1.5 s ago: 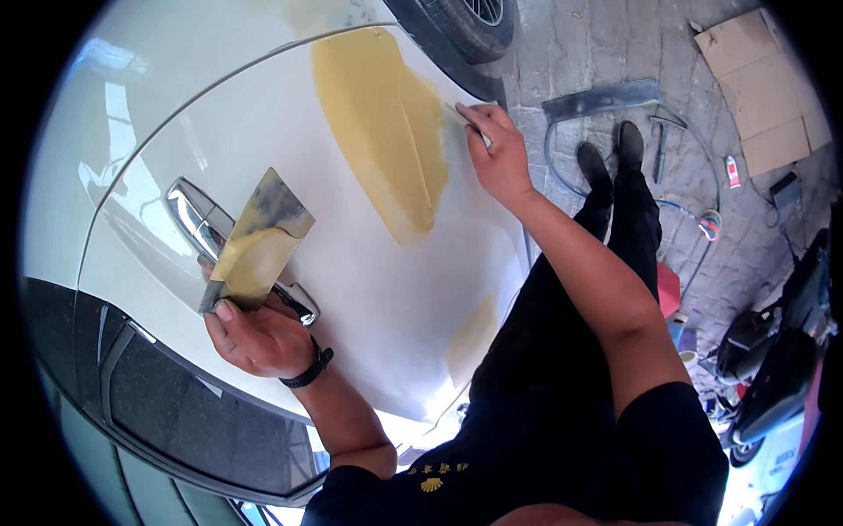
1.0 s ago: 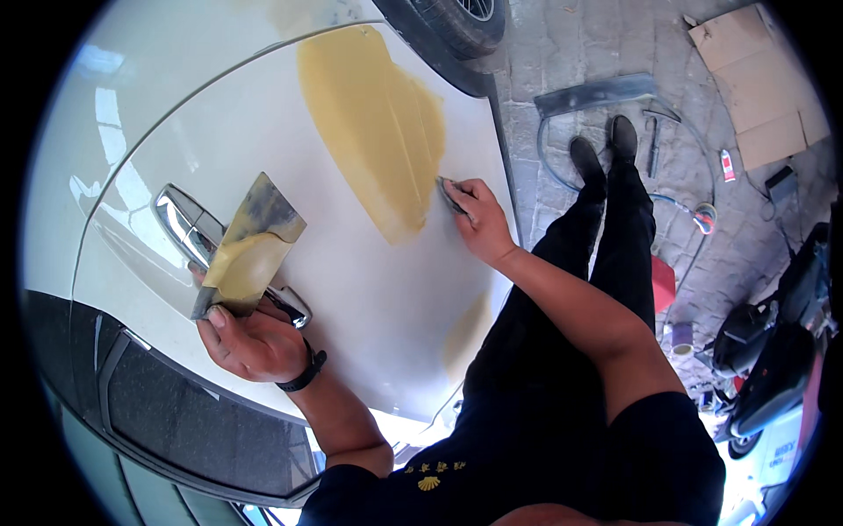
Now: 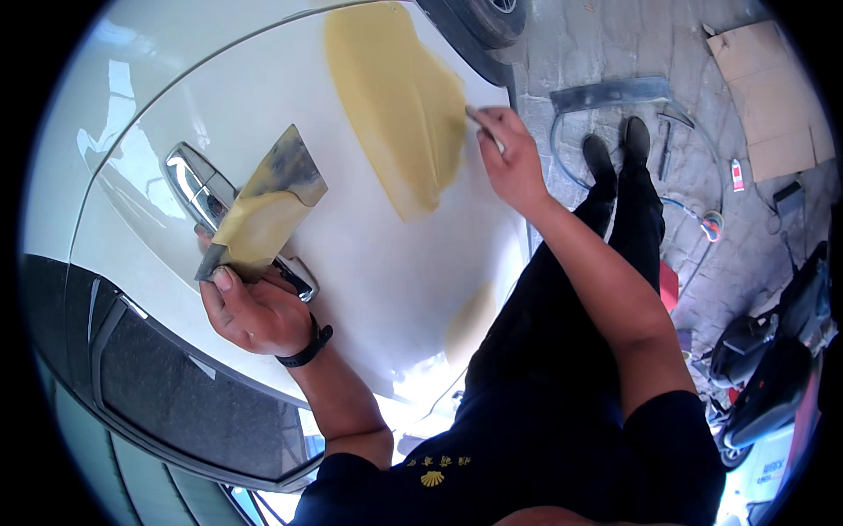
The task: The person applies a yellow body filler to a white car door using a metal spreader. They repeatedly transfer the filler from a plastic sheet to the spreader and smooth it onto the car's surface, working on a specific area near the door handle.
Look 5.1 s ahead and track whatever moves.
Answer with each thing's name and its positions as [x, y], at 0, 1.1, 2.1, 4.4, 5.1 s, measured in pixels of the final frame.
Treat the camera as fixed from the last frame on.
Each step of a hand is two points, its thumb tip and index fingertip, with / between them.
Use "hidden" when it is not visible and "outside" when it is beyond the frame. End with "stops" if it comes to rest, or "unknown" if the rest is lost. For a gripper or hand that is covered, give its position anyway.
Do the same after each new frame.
small grey metal spreader: [481, 124] [301, 168] [395, 29] [394, 54] [480, 93]
wide flat filler palette blade: [267, 204] [272, 187] [277, 199] [260, 201] [253, 205]
left hand: [211, 276]/[209, 230] [235, 253]/[233, 216] [226, 278]/[218, 234] [210, 279]/[213, 236] [207, 280]/[210, 240]
right hand: [485, 139]/[468, 114] [326, 214]/[278, 193] [408, 59]/[376, 29] [415, 81]/[382, 52] [484, 105]/[471, 81]

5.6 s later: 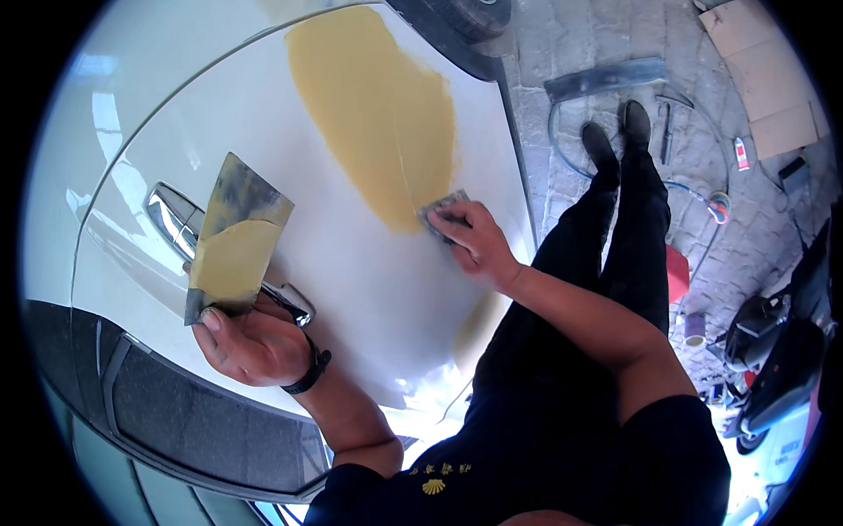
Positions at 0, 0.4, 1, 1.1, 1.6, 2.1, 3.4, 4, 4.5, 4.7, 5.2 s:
small grey metal spreader: [445, 214] [457, 87] [475, 97] [454, 96] [422, 20] [405, 22] [468, 113] [475, 92] [469, 79] [437, 119] [464, 86]
wide flat filler palette blade: [240, 238] [232, 240] [234, 242] [233, 242] [251, 236] [255, 248] [252, 248] [243, 246] [242, 244] stops
left hand: [199, 316]/[203, 279] [198, 319]/[203, 285] [197, 319]/[198, 281] [196, 318]/[196, 278] [212, 318]/[205, 273] [215, 324]/[206, 280] [209, 319]/[209, 283] [201, 319]/[203, 286] stops
right hand: [461, 233]/[433, 211] [461, 101]/[446, 72] [478, 116]/[463, 89] [464, 120]/[450, 93] [440, 35]/[425, 19] [412, 33]/[393, 17] [470, 127]/[453, 101] [479, 113]/[466, 87] [475, 99]/[459, 73] [453, 143]/[431, 114] [471, 113]/[454, 87]

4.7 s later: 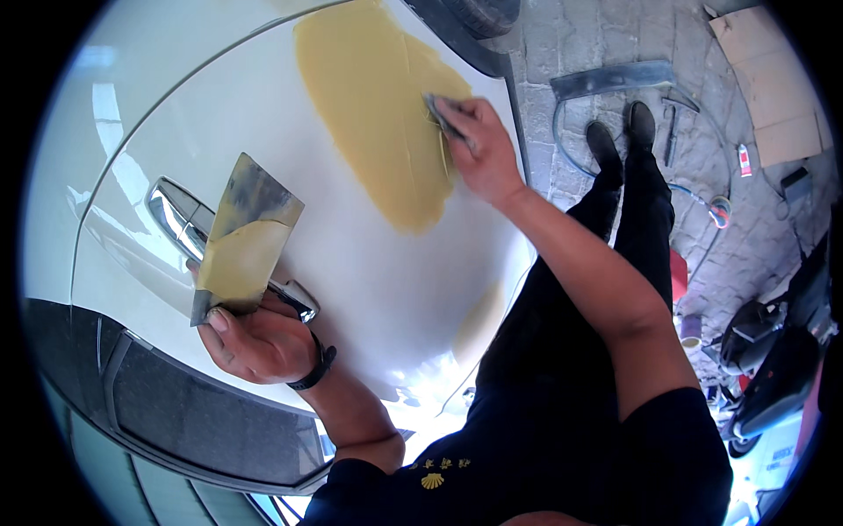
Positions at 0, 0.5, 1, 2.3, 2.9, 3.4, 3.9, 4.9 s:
small grey metal spreader: [444, 117] [472, 85] [474, 90] [408, 64] [518, 116] [517, 337] [635, 201] [564, 232]
wide flat filler palette blade: [248, 238] [247, 237] [251, 236] [268, 235] [271, 236] [477, 299] [501, 216] [519, 241]
left hand: [206, 314]/[207, 277] [204, 316]/[210, 279] [208, 319]/[197, 266] [225, 316]/[214, 268] [228, 316]/[242, 282] [421, 297]/[447, 281] [445, 259]/[465, 232] [514, 282]/[519, 241]
right hand: [460, 141]/[439, 112] [478, 112]/[462, 85] [478, 104]/[463, 80] [423, 98]/[401, 63] [529, 130]/[515, 107] [574, 355]/[517, 344] [664, 192]/[653, 161] [572, 216]/[558, 203]

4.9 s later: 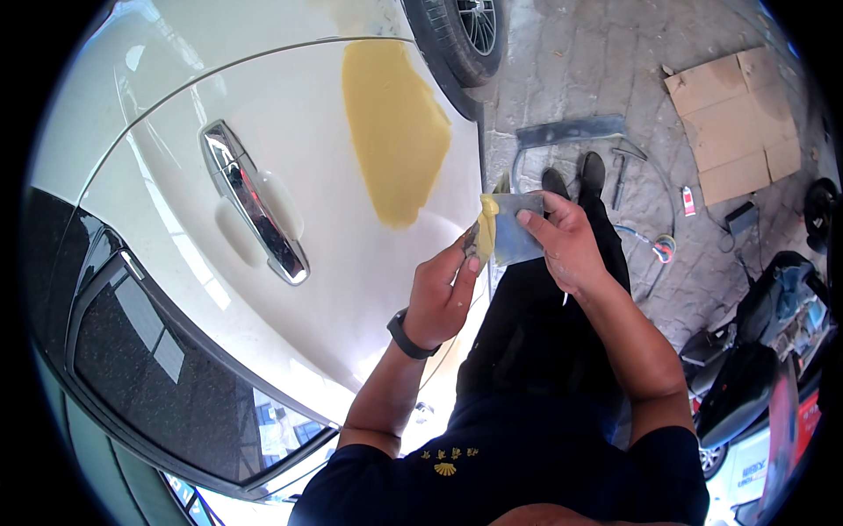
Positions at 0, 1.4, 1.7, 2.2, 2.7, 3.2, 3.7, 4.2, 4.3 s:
small grey metal spreader: [514, 227] [493, 226] [467, 98] [369, 57] [361, 80] [366, 89] [368, 123] [409, 162] [386, 89]
wide flat filler palette blade: [479, 230] [463, 229] [335, 239] [312, 224] [318, 229] [323, 231] [317, 234] [307, 233] [305, 232]
left hand: [474, 261]/[479, 232] [442, 263]/[448, 241] [291, 277]/[294, 244] [254, 257]/[280, 235] [255, 263]/[282, 243] [258, 264]/[281, 245] [252, 266]/[275, 243] [248, 268]/[265, 241] [245, 265]/[266, 242]
right hand: [520, 215]/[510, 206] [513, 212]/[501, 198] [484, 89]/[470, 73] [388, 76]/[362, 53] [375, 102]/[346, 77] [383, 113]/[350, 87] [377, 158]/[346, 133] [417, 189]/[392, 165] [399, 116]/[374, 87]

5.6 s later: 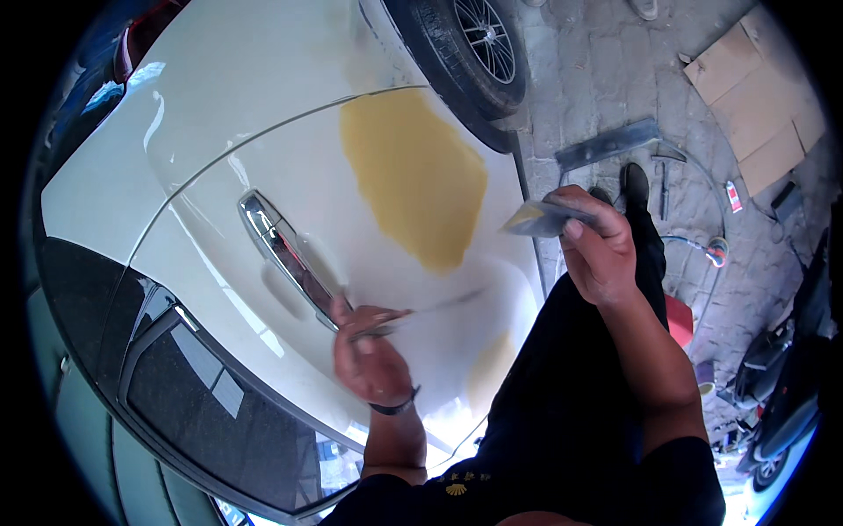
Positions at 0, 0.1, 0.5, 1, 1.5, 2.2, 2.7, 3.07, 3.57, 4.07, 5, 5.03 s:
small grey metal spreader: [540, 220] [554, 261] [618, 220] [495, 218] [398, 102] [404, 102] [415, 117] [423, 108] [428, 122] [428, 169] [563, 260] [571, 260]
wide flat filler palette blade: [421, 310] [500, 308] [460, 237] [448, 252] [338, 278] [344, 286] [343, 288] [338, 289] [338, 289] [337, 290] [486, 283] [470, 283]
left hand: [366, 334]/[380, 308] [437, 317]/[450, 304] [418, 269]/[435, 255] [412, 287]/[418, 267] [289, 309]/[311, 293] [291, 316]/[308, 298] [291, 317]/[305, 300] [285, 316]/[307, 305] [285, 318]/[308, 304] [285, 317]/[307, 301] [410, 289]/[429, 270] [402, 292]/[422, 271]
right hand: [570, 228]/[552, 202] [591, 270]/[566, 249] [622, 223]/[608, 208] [512, 186]/[495, 167] [417, 119]/[394, 101] [414, 134]/[390, 113] [419, 148]/[397, 127] [431, 139]/[407, 116] [436, 148]/[409, 127] [433, 206]/[404, 190] [576, 271]/[554, 261] [584, 264]/[565, 256]

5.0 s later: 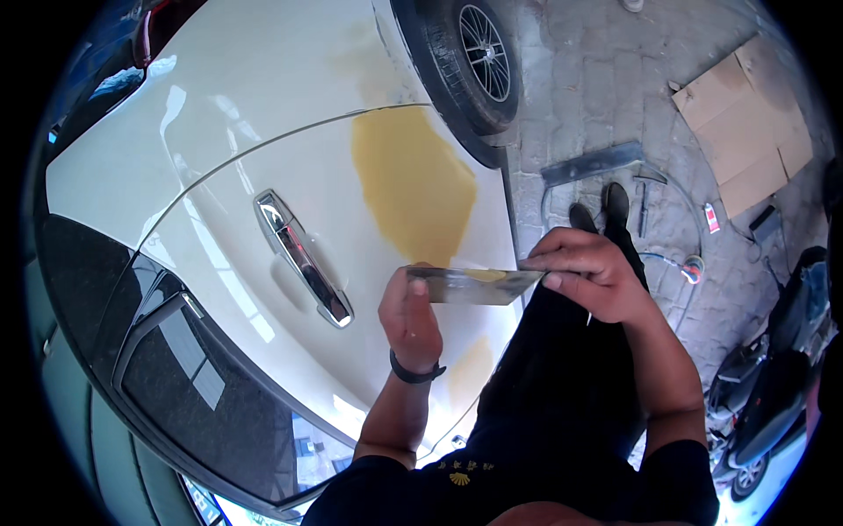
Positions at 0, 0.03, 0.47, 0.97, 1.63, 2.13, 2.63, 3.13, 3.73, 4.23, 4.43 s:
small grey metal spreader: [543, 268] [550, 269] [469, 104] [457, 104] [398, 111] [463, 181] [589, 320] [603, 264] [502, 158] [444, 119] [433, 137]
wide flat filler palette blade: [474, 285] [460, 285] [352, 268] [364, 284] [370, 281] [380, 294] [543, 336] [509, 274] [368, 300] [343, 290] [345, 294]
left hand: [407, 287]/[424, 272] [400, 289]/[418, 272] [303, 294]/[320, 279] [310, 303]/[335, 293] [315, 304]/[337, 292] [323, 320]/[349, 302] [491, 312]/[513, 310] [471, 304]/[482, 280] [324, 333]/[337, 307] [297, 314]/[313, 294] [299, 316]/[316, 297]
right hand: [553, 278]/[535, 269] [561, 273]/[544, 265] [487, 104]/[476, 92] [467, 108]/[452, 98] [425, 115]/[402, 108] [483, 180]/[462, 162] [578, 311]/[556, 287] [626, 258]/[624, 242] [507, 143]/[502, 134] [448, 126]/[445, 115] [440, 145]/[433, 132]

